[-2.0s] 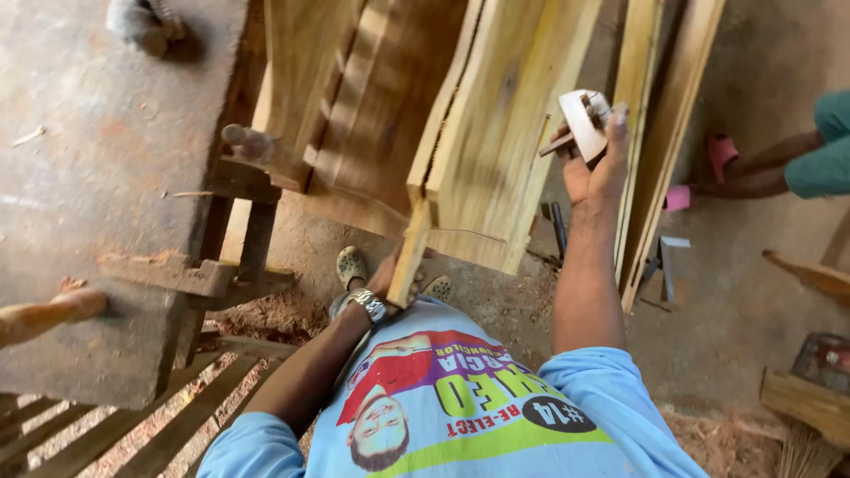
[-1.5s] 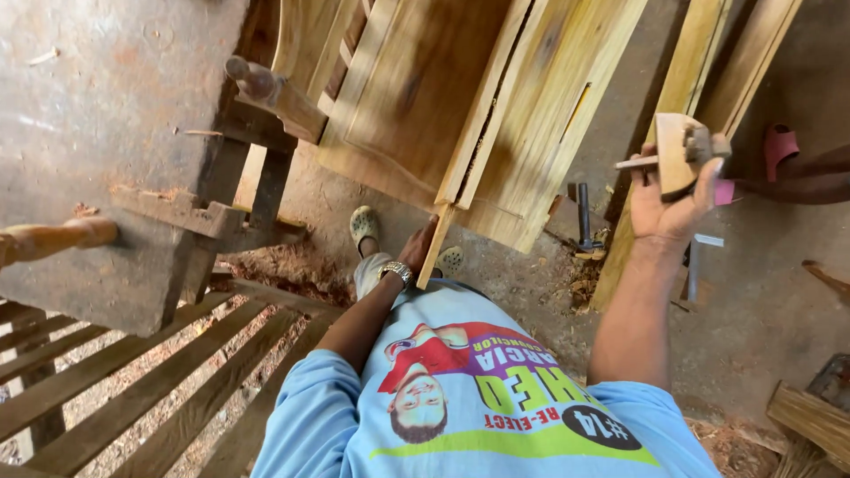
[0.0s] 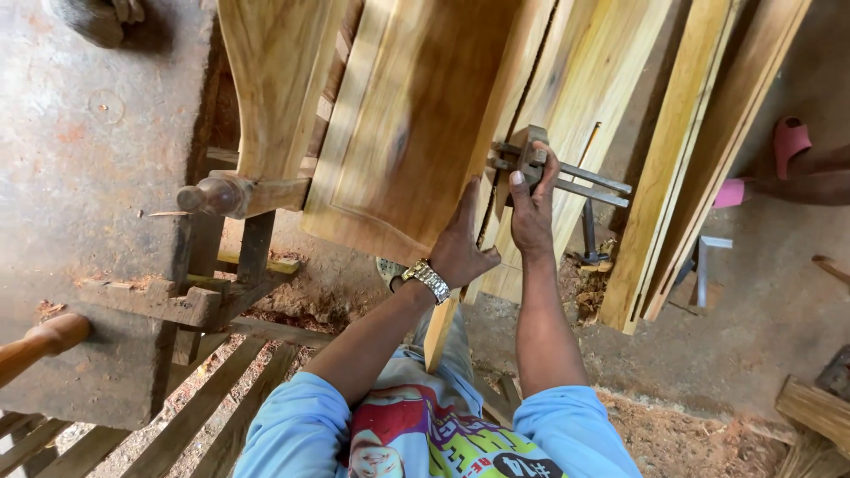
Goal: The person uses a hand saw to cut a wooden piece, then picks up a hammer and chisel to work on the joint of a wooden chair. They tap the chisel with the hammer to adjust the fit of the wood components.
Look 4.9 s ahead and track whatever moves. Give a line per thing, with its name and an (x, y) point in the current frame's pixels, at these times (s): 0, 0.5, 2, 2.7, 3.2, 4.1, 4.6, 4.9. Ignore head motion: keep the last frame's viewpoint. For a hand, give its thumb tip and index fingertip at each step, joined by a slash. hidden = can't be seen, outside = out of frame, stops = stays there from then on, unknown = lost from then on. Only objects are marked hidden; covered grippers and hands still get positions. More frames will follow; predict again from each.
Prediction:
wooden grooving gauge with two rods: (531, 159) (527, 141) (574, 17) outside outside (562, 9) outside outside
grooved wooden rail with tenon: (497, 153) (494, 146) (503, 128) (505, 116) (509, 112) (497, 118) (494, 119) (489, 115)
left hand: (497, 254)/(467, 177) (491, 247)/(463, 174) (493, 220)/(467, 149) (492, 218)/(468, 143) (494, 222)/(467, 147) (488, 218)/(464, 144) (486, 215)/(461, 141) (483, 209)/(460, 137)
right hand: (513, 174)/(535, 144) (510, 158)/(544, 121) (561, 18)/outside outside outside (544, 17)/outside outside unknown

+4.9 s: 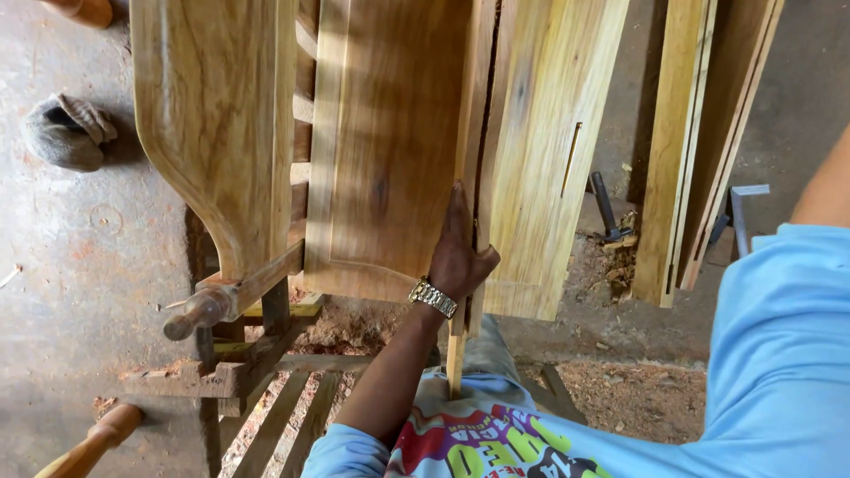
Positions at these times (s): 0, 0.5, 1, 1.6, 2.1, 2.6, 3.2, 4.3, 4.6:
wooden grooving gauge with two rods: outside outside (545, 1) (524, 100) (526, 98) (518, 137) (520, 176) (502, 236) (502, 208)
grooved wooden rail with tenon: (479, 153) (487, 151) (490, 152) (484, 152) (486, 150) (483, 152) (485, 169) (475, 179) (470, 176)
left hand: (490, 250)/(453, 181) (504, 243)/(449, 179) (498, 242)/(459, 176) (498, 245)/(457, 178) (500, 246)/(459, 179) (501, 244)/(456, 181) (492, 319)/(455, 255) (487, 316)/(444, 244) (488, 316)/(446, 242)

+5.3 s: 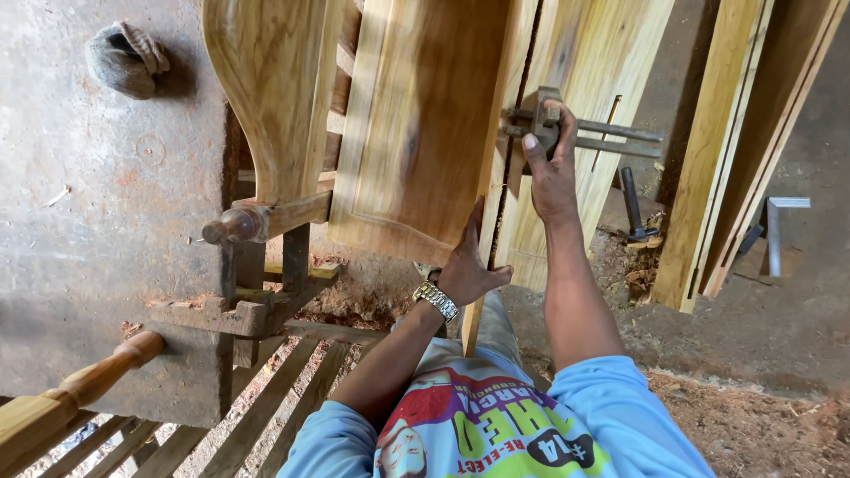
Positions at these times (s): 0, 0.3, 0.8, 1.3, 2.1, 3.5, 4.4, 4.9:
wooden grooving gauge with two rods: (543, 126) (537, 161) (555, 83) (541, 128) (528, 216) (534, 228) (536, 229) (543, 259)
grooved wooden rail with tenon: (510, 126) (508, 124) (509, 127) (506, 127) (501, 151) (509, 156) (508, 168) (515, 171)
left hand: (510, 272)/(475, 197) (511, 271)/(474, 194) (512, 269)/(476, 194) (511, 269)/(475, 192) (516, 286)/(473, 194) (491, 287)/(474, 230) (499, 271)/(480, 213) (491, 285)/(476, 244)
right hand: (524, 142)/(545, 108) (517, 178)/(536, 145) (531, 99)/(558, 64) (517, 145)/(542, 114) (511, 234)/(533, 202) (517, 258)/(547, 214) (518, 263)/(545, 224) (547, 278)/(578, 209)

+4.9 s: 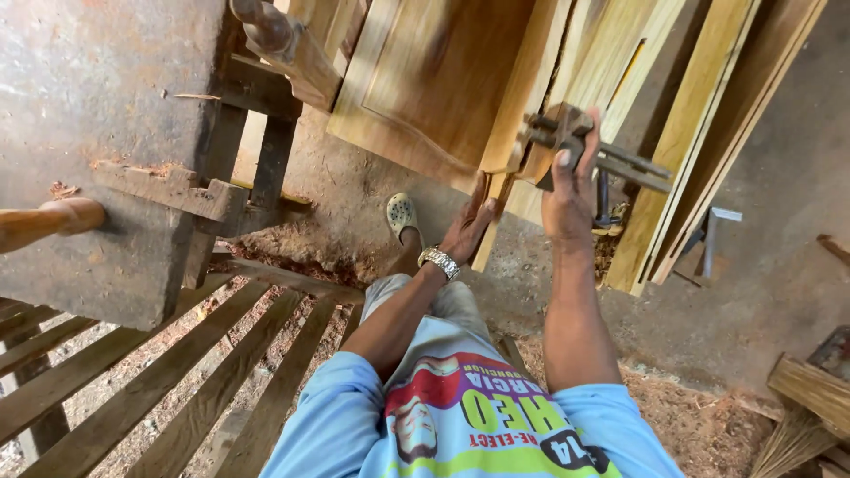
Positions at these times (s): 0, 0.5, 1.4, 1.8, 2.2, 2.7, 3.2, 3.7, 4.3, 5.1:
wooden grooving gauge with two rods: (560, 143) (646, 56) (679, 7) outside (655, 79) (582, 86) (547, 93) (621, 64) (637, 117) (633, 52)
grooved wooden rail with tenon: (534, 86) (554, 17) outside (548, 14) (532, 46) (522, 56) (526, 47) (520, 39) (567, 2) (573, 0)
left hand: (492, 196)/(479, 165) (516, 199)/(544, 128) (547, 137)/(559, 85) (490, 177)/(487, 145) (482, 209)/(466, 160) (484, 207)/(469, 156) (484, 209)/(469, 158) (480, 209)/(468, 160) (516, 205)/(483, 155) (537, 170)/(532, 131)
right hand: (567, 150)/(598, 104) (741, 46)/outside outside outside (703, 120)/(686, 59) (617, 117)/(600, 53) (601, 110)/(580, 58) (664, 125)/(640, 59) (625, 143)/(662, 80) (633, 92)/(673, 25)

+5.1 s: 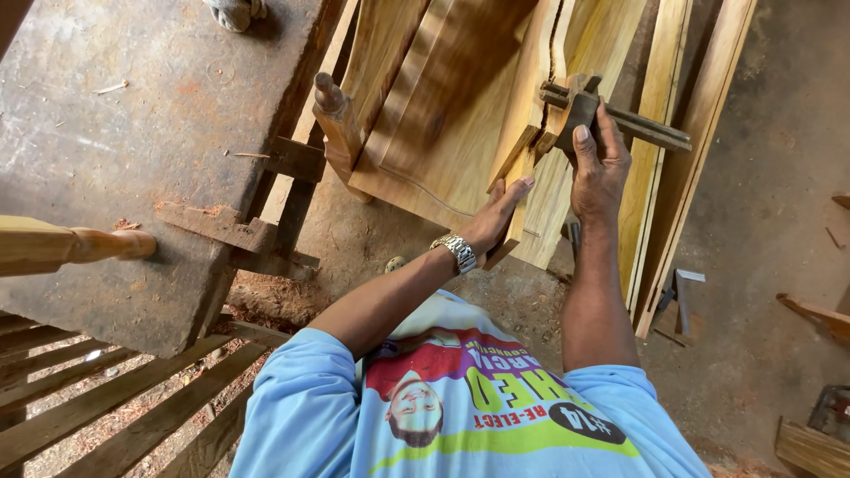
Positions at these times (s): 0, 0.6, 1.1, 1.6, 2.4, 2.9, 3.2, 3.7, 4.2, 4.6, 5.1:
wooden grooving gauge with two rods: (575, 113) (656, 85) (579, 103) (617, 75) (609, 131) (579, 126) (582, 126) (579, 123) (575, 121) (575, 114) (574, 106)
grooved wooden rail with tenon: (538, 93) (531, 98) (527, 114) (525, 112) (540, 102) (544, 95) stops
left hand: (526, 184)/(521, 182) (497, 209)/(485, 197) (499, 227)/(477, 205) (501, 229)/(479, 207) (508, 219)/(486, 203) (524, 204)/(495, 193) (530, 201)/(499, 190) (532, 198)/(501, 190) (525, 203)/(499, 193) (518, 210)/(496, 199) (517, 209)/(495, 198)
right hand: (578, 129)/(595, 102) (663, 122)/(646, 95) (606, 117)/(591, 104) (635, 95)/(626, 74) (598, 140)/(622, 124) (586, 134)/(590, 127) (586, 131)/(590, 122) (582, 128)/(588, 122) (575, 129)/(586, 126) (570, 128)/(582, 119) (571, 115)/(586, 109)

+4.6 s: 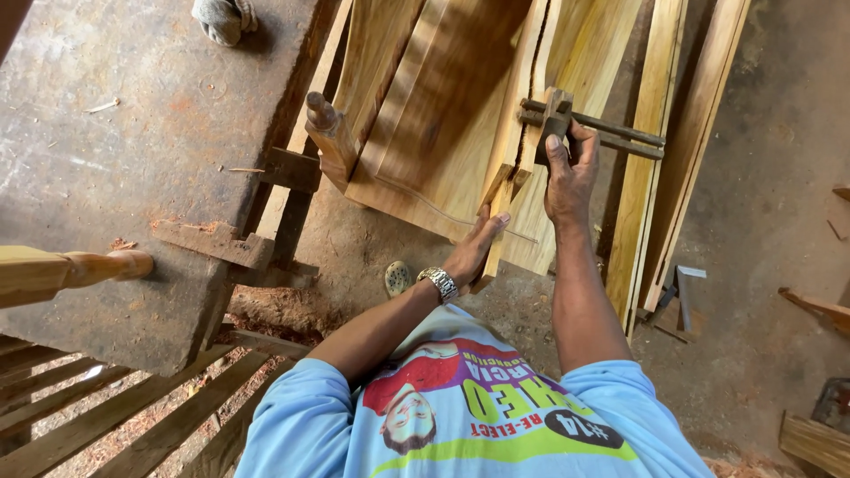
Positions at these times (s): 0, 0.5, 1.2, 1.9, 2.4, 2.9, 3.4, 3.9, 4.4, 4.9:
wooden grooving gauge with two rods: (554, 126) (553, 118) (542, 107) (518, 144) (517, 140) (526, 120) (518, 124) (518, 127) (526, 102) (532, 85)
grooved wooden rail with tenon: (526, 104) (524, 101) (514, 108) (493, 149) (497, 137) (495, 138) (493, 135) (494, 132) stops
left hand: (503, 222)/(482, 209) (502, 221)/(481, 209) (485, 239)/(466, 222) (466, 262)/(450, 238) (496, 192)/(479, 146) (492, 194)/(476, 148) (491, 194)/(473, 148) (499, 172)/(478, 129) stops
right hand: (549, 141)/(561, 131) (550, 127)/(565, 120) (538, 114)/(550, 109) (513, 151)/(529, 135) (506, 151)/(524, 134) (511, 132)/(527, 120) (507, 138)/(521, 128) (504, 141)/(520, 131) (509, 116)/(526, 107) (517, 101)/(534, 91)

